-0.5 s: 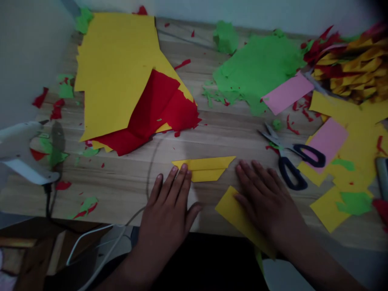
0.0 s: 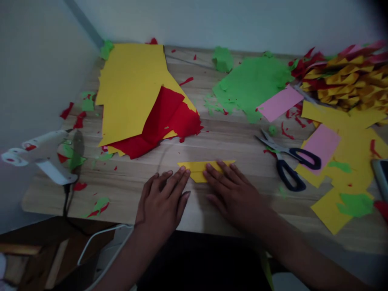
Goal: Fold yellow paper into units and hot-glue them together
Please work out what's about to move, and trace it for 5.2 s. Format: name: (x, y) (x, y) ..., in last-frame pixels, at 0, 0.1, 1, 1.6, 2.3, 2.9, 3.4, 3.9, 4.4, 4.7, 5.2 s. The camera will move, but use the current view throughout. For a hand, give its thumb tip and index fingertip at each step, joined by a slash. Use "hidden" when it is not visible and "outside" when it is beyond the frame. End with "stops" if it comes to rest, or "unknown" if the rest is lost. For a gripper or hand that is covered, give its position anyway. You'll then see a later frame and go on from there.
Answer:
folded yellow paper unit: (202, 171) (203, 169) (213, 174) (235, 133) (217, 109) (216, 102) (230, 106) (235, 142) (230, 136) (227, 140) (221, 135)
flat yellow paper rectangle: (230, 212) (227, 212) (227, 212) (227, 212) (255, 177) (259, 180) (302, 165) (349, 149) stops
dark-handled scissors: (283, 157) (283, 157) (283, 157) (283, 157) (288, 172) (298, 176) stops
left hand: (186, 191)/(190, 170) (182, 190)/(188, 171) (195, 172)/(200, 170) (239, 121)/(228, 113) (205, 100)/(197, 96) (201, 99)/(196, 95) (213, 113)/(208, 91) (240, 129)/(232, 128) (230, 120)/(223, 134) (226, 115)/(216, 138) (212, 108)/(215, 124)
right hand: (205, 194)/(199, 173) (217, 191)/(209, 173) (222, 180)/(217, 155) (241, 137)/(236, 136) (259, 197)/(256, 178) (263, 190)/(267, 167) unknown

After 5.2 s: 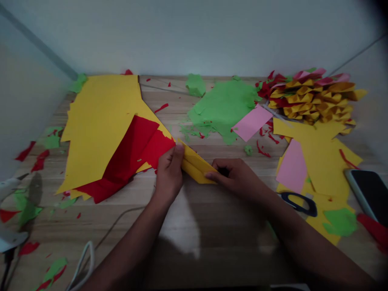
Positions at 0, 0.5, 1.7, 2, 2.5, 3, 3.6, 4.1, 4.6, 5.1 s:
folded yellow paper unit: (197, 167) (198, 163) (204, 166) (202, 167) (208, 190) (202, 177) (210, 170) (208, 174) stops
left hand: (182, 142)/(191, 155) (184, 143)/(193, 147) (204, 155)/(194, 146) (195, 147)/(188, 147) (206, 154)/(200, 154) (209, 158)/(204, 162) (201, 155)/(211, 159) (207, 157)/(206, 163) (207, 157)/(211, 162) (201, 153)/(204, 153)
right hand: (205, 174)/(217, 182) (205, 174)/(206, 175) (212, 164)/(211, 157) (216, 166)/(207, 160) (208, 188)/(196, 184) (204, 190)/(197, 190) (213, 168)/(220, 170) (208, 168)/(212, 169) (208, 169)/(216, 177) (206, 171)/(217, 178)

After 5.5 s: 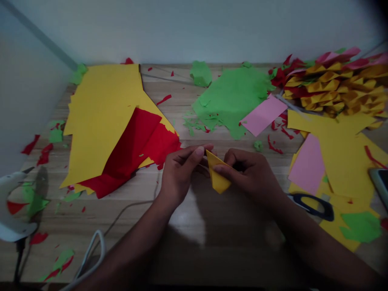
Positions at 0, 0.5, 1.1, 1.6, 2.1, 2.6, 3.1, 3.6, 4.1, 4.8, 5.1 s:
folded yellow paper unit: (219, 174) (220, 176) (228, 177) (227, 176) (223, 176) (216, 164) (211, 162) (206, 165) (209, 167) (213, 166) (204, 157)
left hand: (207, 149)/(212, 146) (210, 152)/(209, 150) (219, 159)/(217, 155) (215, 157)/(216, 151) (216, 155)/(213, 154) (202, 147)/(198, 146) (206, 149)/(205, 149) (206, 151)/(206, 153) (207, 151)/(207, 152) (205, 147)/(204, 153) (192, 142)/(192, 150)
right hand: (213, 167)/(231, 176) (215, 166)/(226, 167) (220, 161)/(229, 164) (221, 161)/(228, 164) (217, 165)/(223, 162) (216, 164)/(232, 170) (219, 163)/(228, 159) (217, 165)/(220, 164) (218, 162)/(228, 176) (207, 172)/(216, 192) (207, 178)/(208, 181)

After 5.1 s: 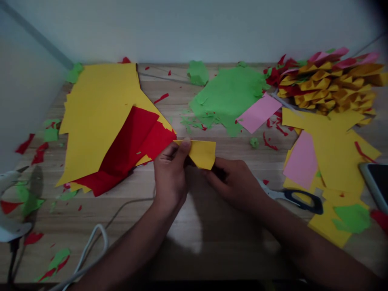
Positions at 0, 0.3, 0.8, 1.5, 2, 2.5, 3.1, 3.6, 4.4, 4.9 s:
folded yellow paper unit: (201, 154) (204, 156) (207, 152) (210, 157) (218, 143) (219, 147) (212, 167) (215, 174) (216, 175) (212, 157)
left hand: (189, 138)/(189, 146) (195, 140)/(192, 147) (193, 141)/(193, 147) (199, 142)/(198, 146) (220, 154)/(214, 168) (219, 158)/(219, 172) (198, 146)/(199, 168) (204, 153)/(202, 173) (221, 161)/(221, 176) (214, 155)/(206, 178)
right hand: (204, 174)/(205, 178) (205, 176)/(204, 176) (214, 169)/(212, 182) (206, 166)/(227, 195) (217, 154)/(228, 189) (217, 153)/(232, 185) (209, 168)/(232, 191) (213, 164)/(224, 185) (218, 158)/(237, 183) (208, 166)/(230, 185)

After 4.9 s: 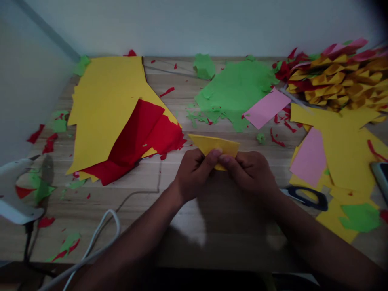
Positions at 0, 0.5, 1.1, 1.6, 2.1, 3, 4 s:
folded yellow paper unit: (218, 150) (221, 139) (224, 150) (221, 153) (215, 167) (210, 166) (212, 143)
left hand: (221, 147)/(211, 171) (225, 148)/(217, 171) (231, 157)/(222, 178) (224, 151)/(219, 168) (210, 140)/(213, 156) (214, 139)/(217, 149) (219, 140)/(213, 148)
right hand: (215, 158)/(236, 178) (224, 150)/(236, 178) (235, 142)/(240, 169) (228, 145)/(243, 169) (213, 158)/(233, 173) (211, 164)/(225, 175) (212, 159)/(214, 167)

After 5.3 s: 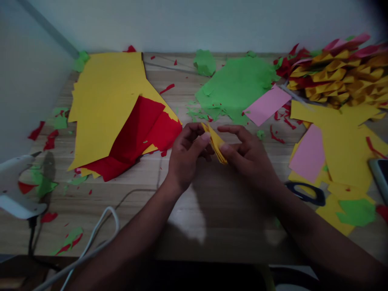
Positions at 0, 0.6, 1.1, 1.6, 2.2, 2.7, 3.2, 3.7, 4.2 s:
folded yellow paper unit: (215, 144) (216, 151) (207, 140) (215, 137) (214, 138) (213, 152) (208, 145) (211, 152) (211, 149)
left hand: (209, 133)/(206, 131) (213, 135)/(206, 129) (216, 136)/(209, 140) (236, 151)/(226, 165) (230, 144)/(224, 149) (216, 139)/(213, 142) (225, 144)/(218, 143) (214, 139)/(213, 151) (213, 138)/(207, 132)
right hand: (218, 146)/(215, 136) (229, 142)/(229, 159) (216, 150)/(221, 149) (230, 142)/(237, 150) (228, 140)/(232, 148) (220, 149)/(220, 152) (221, 144)/(224, 150) (218, 146)/(225, 151) (222, 143)/(228, 148)

